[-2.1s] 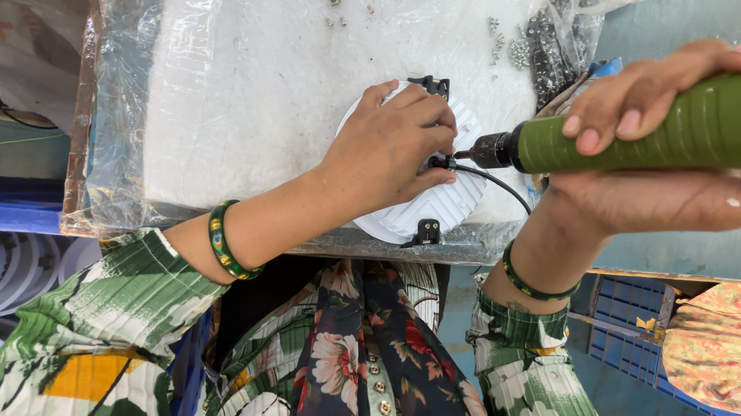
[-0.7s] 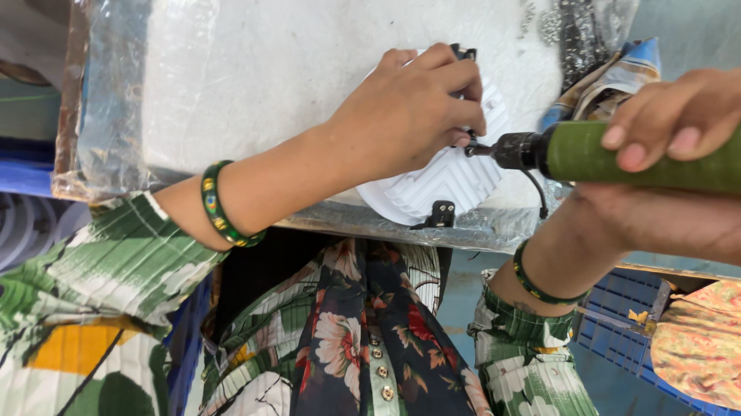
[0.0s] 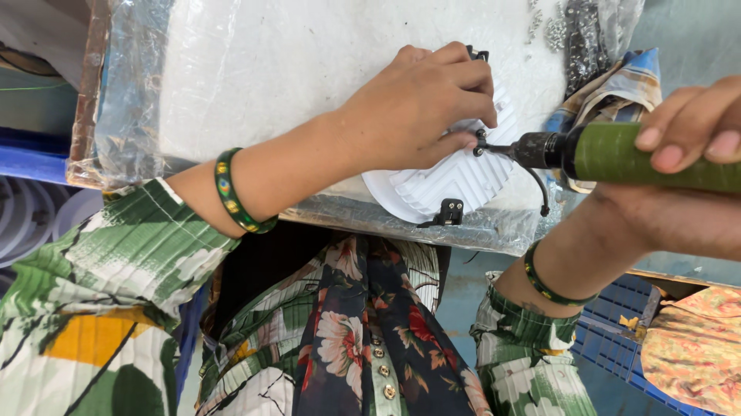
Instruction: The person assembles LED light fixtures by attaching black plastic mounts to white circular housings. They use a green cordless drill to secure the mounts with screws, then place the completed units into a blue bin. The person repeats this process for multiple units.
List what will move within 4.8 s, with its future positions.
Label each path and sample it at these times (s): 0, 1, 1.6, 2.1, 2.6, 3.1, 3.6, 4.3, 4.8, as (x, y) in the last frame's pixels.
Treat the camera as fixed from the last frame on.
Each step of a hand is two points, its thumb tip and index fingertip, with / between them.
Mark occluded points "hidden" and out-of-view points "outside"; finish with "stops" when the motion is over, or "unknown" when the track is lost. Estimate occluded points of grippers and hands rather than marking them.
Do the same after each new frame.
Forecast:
white round LED light housing: (438, 141) (439, 138) (440, 134) (439, 126) (438, 133) (429, 53) (440, 108) (443, 123) (442, 122)
green electric screwdriver: (631, 155) (629, 153) (616, 152) (611, 153) (632, 147) (592, 233) (636, 207) (628, 212) (621, 219)
left hand: (471, 150)/(482, 128) (465, 164)/(483, 128) (468, 164)/(492, 131) (463, 169)/(491, 118) (462, 179)/(497, 112) (474, 170)/(498, 106) (466, 221)/(513, 129) (451, 216)/(492, 172) (451, 214)/(489, 167)
right hand: outside/(729, 147) outside/(731, 162) outside/(717, 187) outside/(696, 182) outside/(723, 158) outside/(722, 215) outside outside outside/(709, 248)

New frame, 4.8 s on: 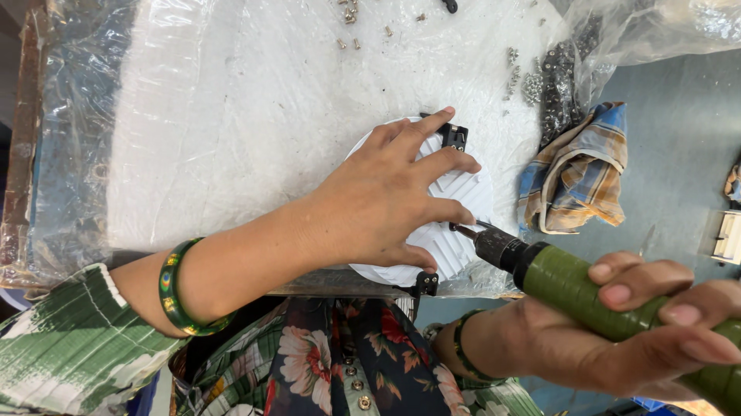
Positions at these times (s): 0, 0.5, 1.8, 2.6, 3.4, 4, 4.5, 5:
white round LED light housing: (417, 201) (403, 135) (409, 235) (449, 179) (442, 192) stops
green electric screwdriver: (585, 292) hidden outside hidden hidden hidden hidden hidden
blue and brown plaid cloth: (575, 173) (575, 173) (575, 173) (575, 173) (575, 173) (575, 173) (586, 214) (411, 298)
left hand: (425, 271)/(463, 227) (445, 271)/(484, 206) (359, 273)/(408, 238) (434, 72)/(416, 52) (328, 172)/(319, 161) (324, 217)/(318, 200) (336, 232)/(362, 238) (345, 211)/(364, 215)

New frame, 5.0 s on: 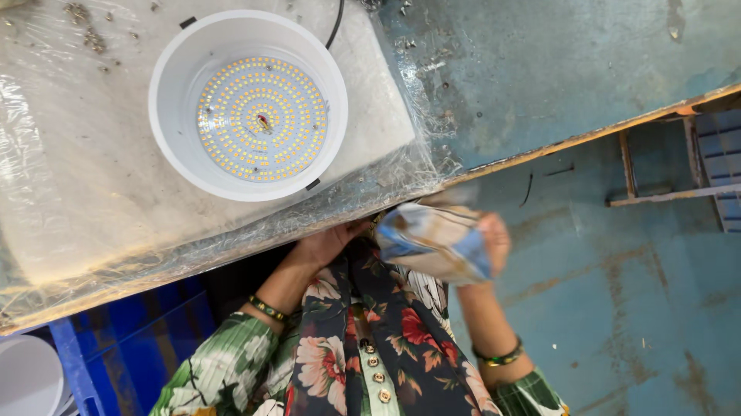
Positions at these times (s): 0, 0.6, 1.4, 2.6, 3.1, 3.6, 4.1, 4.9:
blue and brown plaid cloth: (434, 240) (369, 220) (389, 232) (385, 223) (363, 238) (390, 226) (374, 230) (366, 222)
left hand: (328, 194)/(352, 189) (369, 218)/(388, 197) (351, 213)/(376, 196) (346, 209)/(380, 203) (368, 225)/(375, 211) (391, 219)/(381, 201) (335, 199)/(343, 195) (377, 246)/(397, 217)
right hand: (493, 216)/(482, 225) (392, 194)/(377, 189) (392, 203)/(375, 195) (398, 190)/(395, 178) (349, 237)/(352, 211) (396, 198)/(375, 196) (405, 201)/(384, 199) (393, 179)/(379, 173)

